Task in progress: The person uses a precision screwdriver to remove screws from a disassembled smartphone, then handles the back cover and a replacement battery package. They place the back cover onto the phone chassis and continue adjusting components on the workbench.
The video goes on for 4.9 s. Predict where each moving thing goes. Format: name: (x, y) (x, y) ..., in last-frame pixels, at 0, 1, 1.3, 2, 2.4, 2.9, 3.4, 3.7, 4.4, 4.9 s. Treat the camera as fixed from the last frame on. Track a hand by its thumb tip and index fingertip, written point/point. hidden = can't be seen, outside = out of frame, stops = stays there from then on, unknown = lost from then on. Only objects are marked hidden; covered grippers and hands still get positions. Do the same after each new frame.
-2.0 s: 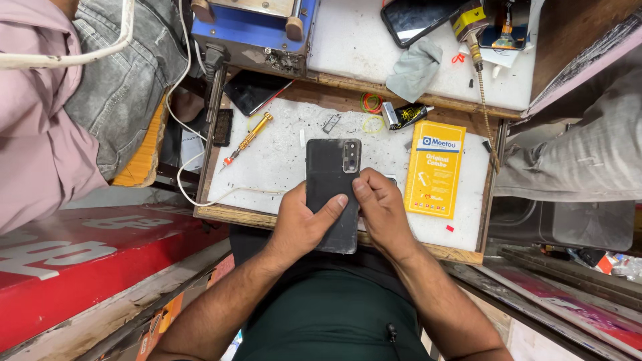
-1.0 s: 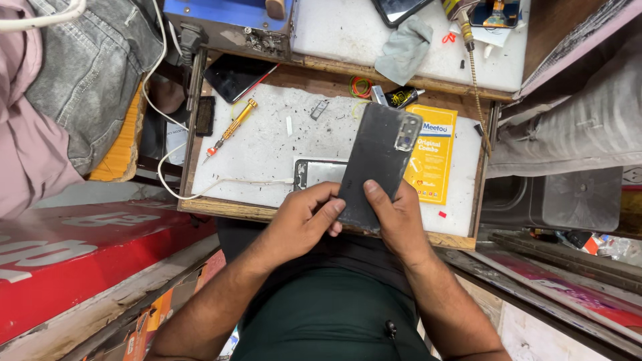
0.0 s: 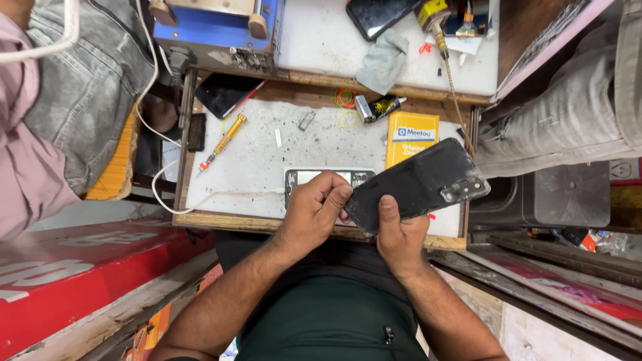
dark grey phone back cover: (417, 188) (398, 137) (389, 140) (349, 180) (346, 165) (337, 173) (333, 184) (334, 191) (349, 200) (354, 192)
left hand: (350, 189)/(350, 196) (331, 159)/(328, 157) (293, 121)/(282, 129) (332, 155)/(324, 174) (324, 141)/(326, 151) (318, 119)/(318, 134) (313, 124)/(313, 139) (289, 97)/(292, 107) (328, 152)/(308, 163) (309, 155)/(320, 163)
right hand: (386, 197)/(377, 195) (370, 154)/(368, 161) (373, 156)/(360, 164) (348, 169)/(344, 163) (345, 152)/(341, 147) (334, 162)/(329, 157) (329, 172)/(326, 165) (328, 177)/(326, 170) (339, 193)/(338, 191) (344, 184)/(336, 179)

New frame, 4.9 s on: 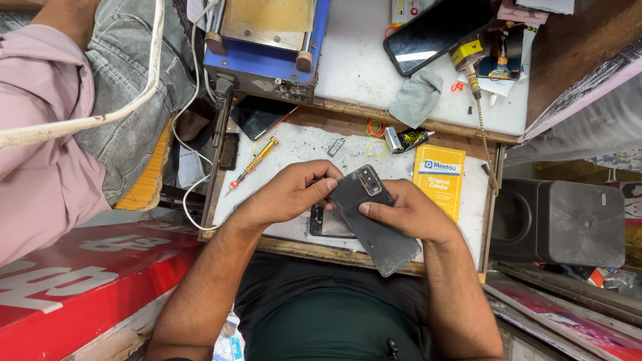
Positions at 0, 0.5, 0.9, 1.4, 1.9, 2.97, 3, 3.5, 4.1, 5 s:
dark grey phone back cover: (374, 221) (368, 227) (368, 227) (363, 180) (333, 157) (338, 159) (337, 159) (339, 156) (338, 168) (298, 141)
left hand: (334, 182)/(343, 189) (344, 176)/(337, 194) (342, 175)/(337, 194) (350, 181)/(348, 186) (345, 180)/(348, 176) (348, 178)/(351, 174) (347, 177)/(348, 173) (349, 173)/(352, 166) (351, 173)/(349, 167) (319, 154)/(325, 160)
right hand: (364, 211)/(356, 205) (360, 214)/(350, 208) (356, 215)/(346, 208) (376, 159)/(359, 156) (359, 203)/(357, 188) (363, 183)/(355, 184) (363, 189)/(353, 184) (361, 169)/(356, 176) (363, 182)/(356, 187) (355, 181)/(351, 171)

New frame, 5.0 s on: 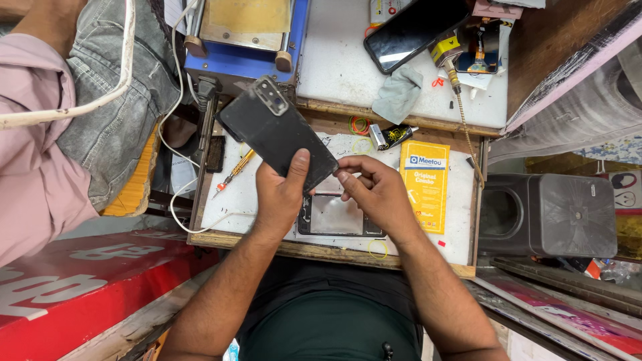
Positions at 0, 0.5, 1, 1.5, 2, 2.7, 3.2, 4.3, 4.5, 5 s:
dark grey phone back cover: (278, 135) (321, 164) (307, 148) stops
disassembled smartphone: (340, 215) (340, 215) (340, 215) (354, 209) (291, 180) (282, 183) (287, 185) (257, 182) (268, 227) (294, 207)
yellow rubber band: (362, 146) (362, 146) (362, 146) (362, 146) (362, 146) (362, 146) hidden (270, 196) (279, 248) (299, 215)
thin white charging cable: (172, 204) (172, 204) (172, 204) (172, 204) (157, 203) (261, 247) (265, 247) (254, 261) (256, 259) (261, 255)
left hand: (306, 152)/(313, 158) (331, 169)/(326, 154) (317, 196)/(318, 162) (336, 239)/(340, 210) (276, 198)/(272, 187) (277, 196)/(284, 179) (281, 197)/(289, 180) (256, 195)/(268, 172) (270, 234)/(288, 217) (290, 211)/(312, 196)
right hand: (344, 179)/(340, 169) (354, 169)/(356, 166) (398, 173)/(401, 164) (362, 238)/(358, 213) (391, 172)/(391, 164) (378, 155)/(368, 138) (370, 149)/(374, 150) (392, 248)/(384, 250) (446, 174)/(411, 170) (333, 288)/(332, 259)

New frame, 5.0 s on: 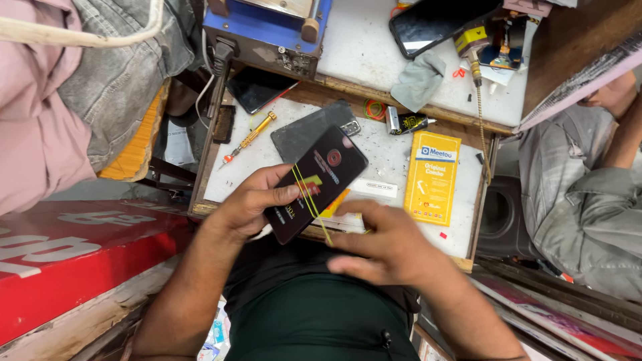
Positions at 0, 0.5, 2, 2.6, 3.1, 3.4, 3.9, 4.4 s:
disassembled smartphone: (314, 185) (315, 171) (333, 168) (333, 158) (329, 159) (317, 165) (311, 159) (130, 46)
yellow rubber band: (307, 196) (307, 183) (321, 179) (326, 173) (319, 174) (307, 180) (297, 181) (131, 78)
thin white charging cable: (263, 233) (275, 238) (231, 233) (245, 231) (229, 233) (281, 232) (234, 204) (182, 173)
left hand: (296, 191)/(318, 179) (300, 187)/(296, 154) (303, 177)/(301, 155) (298, 168)/(298, 145) (291, 166)/(298, 144) (297, 198)/(293, 154) (313, 209)/(273, 138) (168, 102)/(74, 35)
right hand: (334, 271)/(335, 242) (338, 203)/(337, 182) (348, 191)/(340, 172) (330, 193)/(343, 156) (343, 183)/(335, 161) (334, 190)/(328, 166) (316, 194)/(314, 165) (323, 225)/(319, 225)

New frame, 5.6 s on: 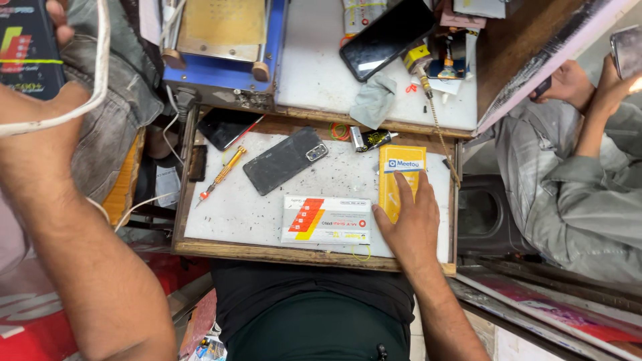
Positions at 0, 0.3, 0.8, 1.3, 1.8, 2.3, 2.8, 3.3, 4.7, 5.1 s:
dark grey phone back cover: (285, 160) (285, 160) (285, 160) (285, 160) (285, 160) (285, 160) (285, 160) (302, 163) (326, 100) (326, 100)
white package with red and yellow stripes: (326, 220) (326, 220) (326, 220) (326, 220) (333, 217) (336, 204) (371, 216) (376, 207) (307, 72) (307, 72)
yellow Meetou box: (402, 183) (404, 180) (416, 175) (416, 175) (416, 175) (416, 175) (416, 175) (416, 175) (405, 183) (334, 67)
yellow rubber band: (30, 61) (12, 33) hidden hidden hidden hidden hidden hidden hidden hidden
thin white charging cable: (135, 208) (125, 208) (108, 159) stops
left hand: (72, 89)/(53, 34) (58, 83)/outside (309, 300)/(312, 292) unknown
right hand: (378, 208)/(402, 173) (392, 205)/(407, 168) (367, 228)/(359, 215) (395, 177)/(392, 158) (354, 242)/(347, 196) (388, 210)/(390, 191) (394, 226)/(395, 219) (412, 224)/(399, 228) (399, 218)/(421, 178) (379, 226)/(387, 199)

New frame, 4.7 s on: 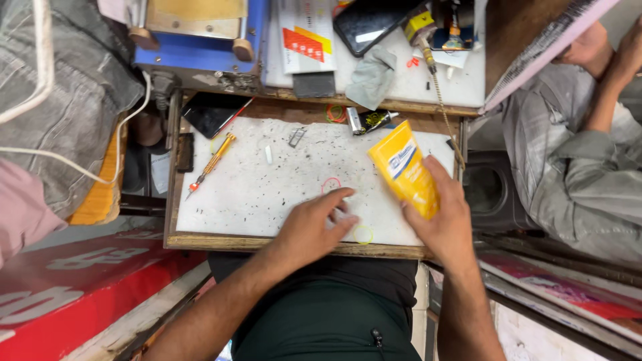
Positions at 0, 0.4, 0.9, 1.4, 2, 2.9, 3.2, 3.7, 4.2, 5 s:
dark grey phone back cover: (313, 83) (313, 83) (321, 80) (314, 119) (361, 180) (356, 184) (368, 175) (360, 179) (366, 172) (363, 173)
yellow Meetou box: (406, 171) (327, 44) (328, 9) stops
yellow rubber band: (362, 235) (362, 235) (383, 192) hidden hidden (394, 192) stops
left hand: (346, 216)/(346, 195) (313, 85)/(316, 83) (310, 97)/(315, 82) (307, 141)/(305, 131) (333, 213)/(332, 215) (334, 188)/(335, 204) (334, 205)/(341, 203) (333, 194)/(338, 203) (332, 194)/(340, 195) (332, 193)/(333, 204)
right hand: (401, 203)/(423, 161) (380, 212)/(388, 184) (390, 191)/(391, 185) (386, 182)/(371, 170) (359, 187)/(363, 173) (352, 192)/(358, 178) (363, 186)/(368, 173) (358, 187)/(363, 176) (360, 184)/(366, 171) (358, 181)/(363, 167)

